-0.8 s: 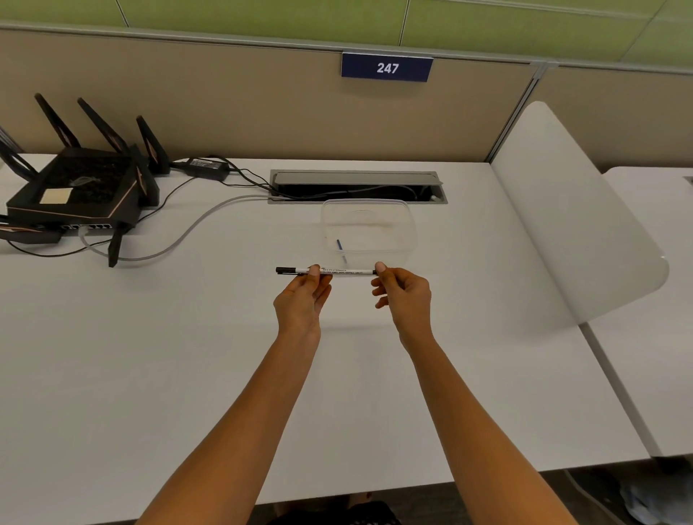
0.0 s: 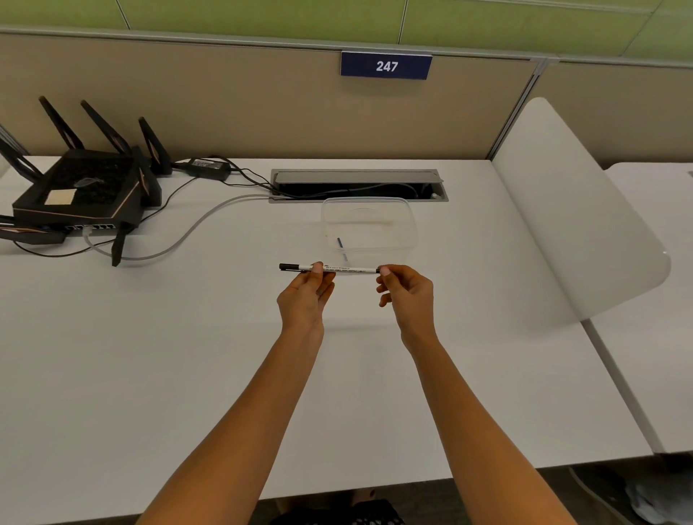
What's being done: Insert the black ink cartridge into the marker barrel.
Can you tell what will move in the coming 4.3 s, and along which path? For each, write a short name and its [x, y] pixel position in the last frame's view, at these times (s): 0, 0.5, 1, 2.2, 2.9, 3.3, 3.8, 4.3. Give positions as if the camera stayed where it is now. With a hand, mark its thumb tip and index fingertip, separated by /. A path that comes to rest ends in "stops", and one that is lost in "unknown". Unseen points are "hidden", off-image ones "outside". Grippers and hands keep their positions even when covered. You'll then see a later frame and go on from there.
white marker with black cap: [332, 270] [333, 270] [333, 271] [331, 272] [332, 268] [345, 278] [360, 298] [355, 315]
left hand: [321, 267]/[324, 266] [322, 269]/[325, 267] [321, 270]/[324, 268] [319, 272]/[321, 270] [323, 266]/[327, 265] [343, 274]/[345, 277] [349, 294]/[345, 290] [350, 318]/[340, 294]
right hand: [384, 269]/[378, 272] [384, 269]/[378, 274] [386, 266]/[379, 274] [386, 274]/[382, 271] [382, 272]/[381, 270] [364, 282]/[362, 285] [362, 304]/[362, 306] [356, 320]/[356, 325]

